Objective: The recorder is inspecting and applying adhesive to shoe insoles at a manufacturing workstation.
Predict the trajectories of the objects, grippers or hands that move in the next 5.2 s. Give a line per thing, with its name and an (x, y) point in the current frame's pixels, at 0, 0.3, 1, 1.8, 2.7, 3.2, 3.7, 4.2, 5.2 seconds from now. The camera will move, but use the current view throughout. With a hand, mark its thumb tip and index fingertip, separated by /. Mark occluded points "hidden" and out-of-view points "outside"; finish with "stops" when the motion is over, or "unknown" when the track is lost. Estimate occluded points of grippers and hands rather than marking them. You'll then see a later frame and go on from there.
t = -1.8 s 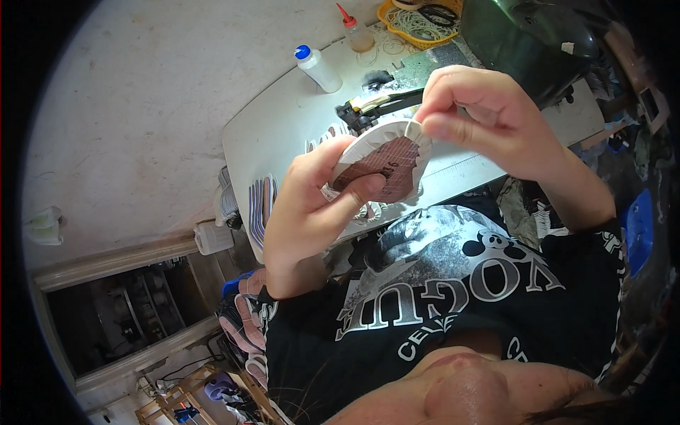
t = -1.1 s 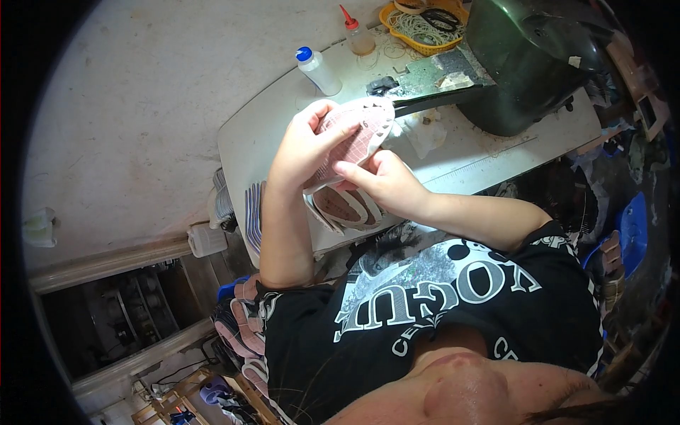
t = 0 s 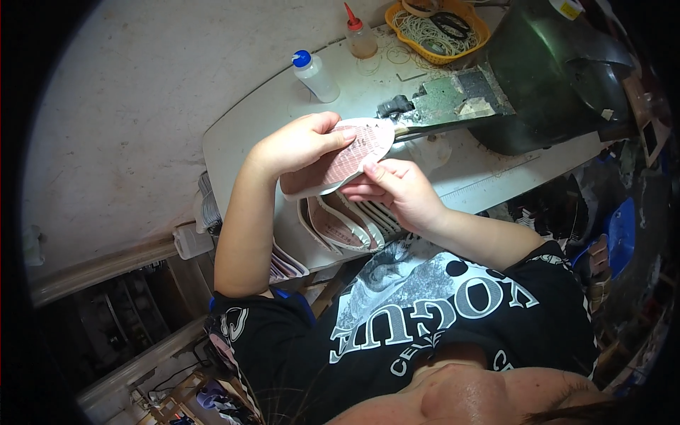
pink insole with white edging: (338, 159) (335, 150) (387, 175) (387, 162) (371, 133) (364, 127) (358, 131) (336, 161) (364, 192)
left hand: (353, 138)/(341, 144) (360, 119)/(353, 131) (377, 137)/(364, 167) (363, 136)/(353, 159) (361, 117)/(354, 77) (365, 136)/(353, 113) (364, 130)/(349, 120) (362, 138)/(347, 143) (376, 143)/(367, 165)
right hand: (370, 163)/(350, 175) (371, 149)/(350, 159) (401, 188)/(389, 183) (407, 224)/(396, 217) (388, 157)/(380, 167) (387, 153)/(371, 161) (390, 141)/(368, 151) (390, 132)/(372, 149) (387, 138)/(379, 156)

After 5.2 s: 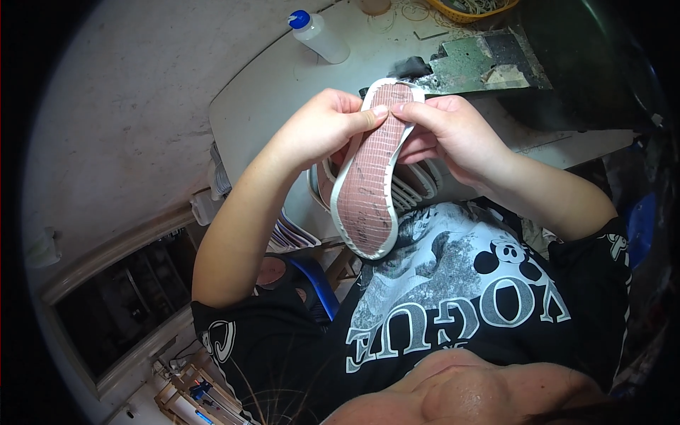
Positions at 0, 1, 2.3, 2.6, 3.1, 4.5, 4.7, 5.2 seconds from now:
pink insole with white edging: (372, 168) (405, 120) (366, 151) (361, 145) (397, 117) (310, 191) stops
pink insole with white edging: hidden hidden (253, 211) (253, 211) (253, 211) (253, 211) (260, 224) (252, 229)
left hand: (386, 112)/(375, 136) (371, 69)/(352, 102) (351, 145)/(341, 130) (343, 133)/(333, 120) (374, 67)/(357, 70) (287, 99)/(265, 92) (251, 199)/(247, 209) (249, 211)/(241, 216)
right hand: (398, 106)/(389, 126) (420, 126)/(406, 135) (401, 177)/(416, 174) (399, 161)/(410, 157) (425, 161)/(411, 151) (435, 183)/(432, 184) (432, 173)/(431, 181) (428, 184)/(426, 187)

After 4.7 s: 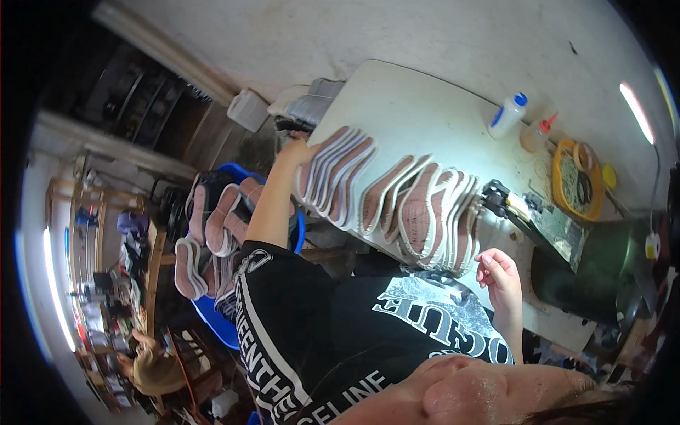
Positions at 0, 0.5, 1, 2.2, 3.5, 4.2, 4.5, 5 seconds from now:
pink insole with white edging: (316, 159) (316, 155) (355, 118) (519, 191) (518, 195) (514, 183) (507, 188) (504, 223)
left hand: (325, 138)/(308, 139) (321, 142)/(306, 137) (326, 113)/(325, 114) (519, 182)/(514, 169) (525, 176)/(522, 158) (507, 183)/(495, 169) (506, 183)/(488, 172) (504, 193)/(480, 200)
right hand: (488, 258)/(479, 262) (485, 261)/(479, 262) (488, 254)/(480, 252) (493, 234)/(479, 230) (506, 218)/(486, 214) (516, 209)/(496, 205) (518, 207)/(500, 209) (514, 222)/(497, 220)

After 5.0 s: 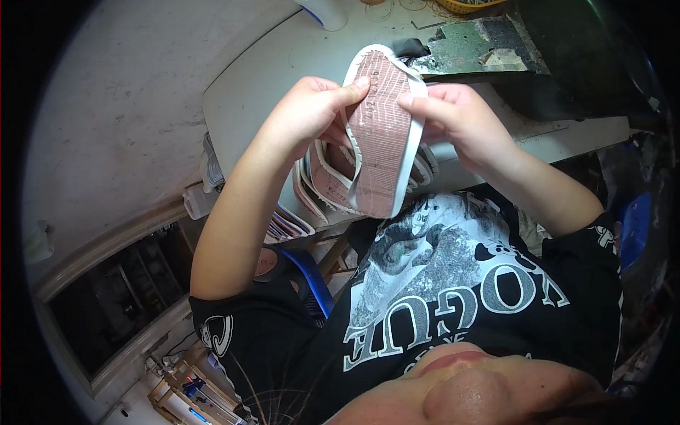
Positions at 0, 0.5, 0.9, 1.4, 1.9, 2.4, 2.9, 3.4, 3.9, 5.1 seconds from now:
pink insole with white edging: (380, 130) (393, 116) (395, 105) (393, 80) (381, 74) (347, 104) (353, 136) (388, 143) (405, 109) (312, 137)
left hand: (369, 83)/(361, 114) (374, 88)/(361, 114) (366, 66)/(355, 92) (350, 35)/(329, 63) (384, 70)/(365, 44) (377, 78)/(360, 86) (380, 88)/(362, 110) (381, 73)/(368, 109) (376, 52)/(350, 86) (264, 83)/(296, 72)
right hand: (405, 103)/(391, 117) (403, 121)/(394, 129) (414, 181)/(406, 177) (411, 122)/(396, 130) (401, 89)/(384, 102) unknown

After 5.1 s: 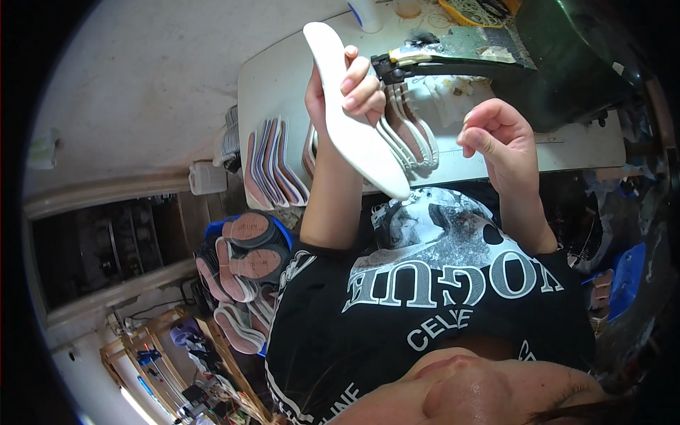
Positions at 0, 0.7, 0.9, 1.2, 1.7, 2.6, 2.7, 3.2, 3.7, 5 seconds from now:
pink insole with white edging: (351, 119) (363, 116) (348, 133) (350, 135) (341, 132) (341, 147) (339, 142) (395, 161) (397, 165) (390, 161)
left hand: (319, 59)/(353, 56) (281, 117)/(323, 65) (274, 147)/(314, 78) (274, 138)/(334, 100) (286, 141)/(336, 112) (280, 132)/(327, 99) (282, 128)/(320, 103) (381, 173)/(413, 143) (404, 176)/(416, 140) (402, 153)/(388, 130)
right hand: (470, 136)/(465, 115) (432, 143)/(432, 79) (433, 142)/(417, 99) (426, 153)/(402, 125) (422, 167)/(395, 142) (412, 189)/(397, 167) (415, 193)/(396, 171) (409, 161)/(419, 140) (427, 136)/(429, 141) (414, 132)/(418, 128)

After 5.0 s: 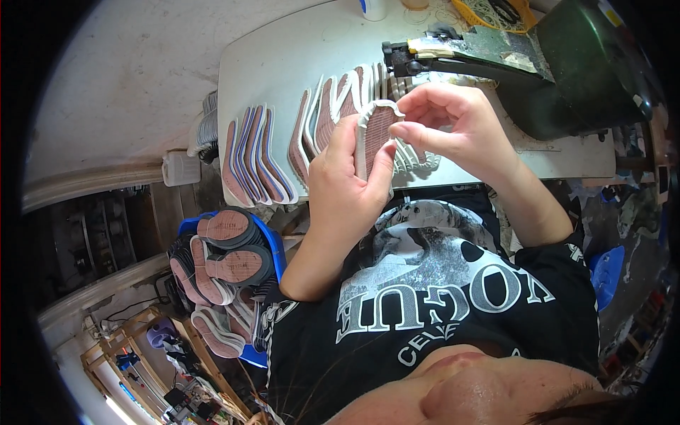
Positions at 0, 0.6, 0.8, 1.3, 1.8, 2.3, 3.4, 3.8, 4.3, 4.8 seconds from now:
pink insole with white edging: (376, 154) (384, 171) (388, 169) (386, 176) (365, 122) (394, 90) (383, 136) (407, 157) (407, 172) (405, 175)
left hand: (389, 147)/(375, 122) (401, 160)/(391, 133) (405, 163)/(394, 132) (404, 176)/(399, 143) (383, 103)/(368, 105) (421, 78)/(407, 84) (384, 125)/(383, 107) (416, 145)/(415, 105) (413, 153)/(421, 107) (417, 159)/(412, 126)
right hand: (403, 125)/(406, 121) (426, 126)/(427, 119) (425, 125)/(432, 120) (419, 127)/(415, 136) (403, 122)/(385, 125) (428, 104)/(397, 110) (409, 145)/(400, 140) (441, 126)/(442, 120) (444, 130)/(454, 127) (450, 125)/(444, 124)

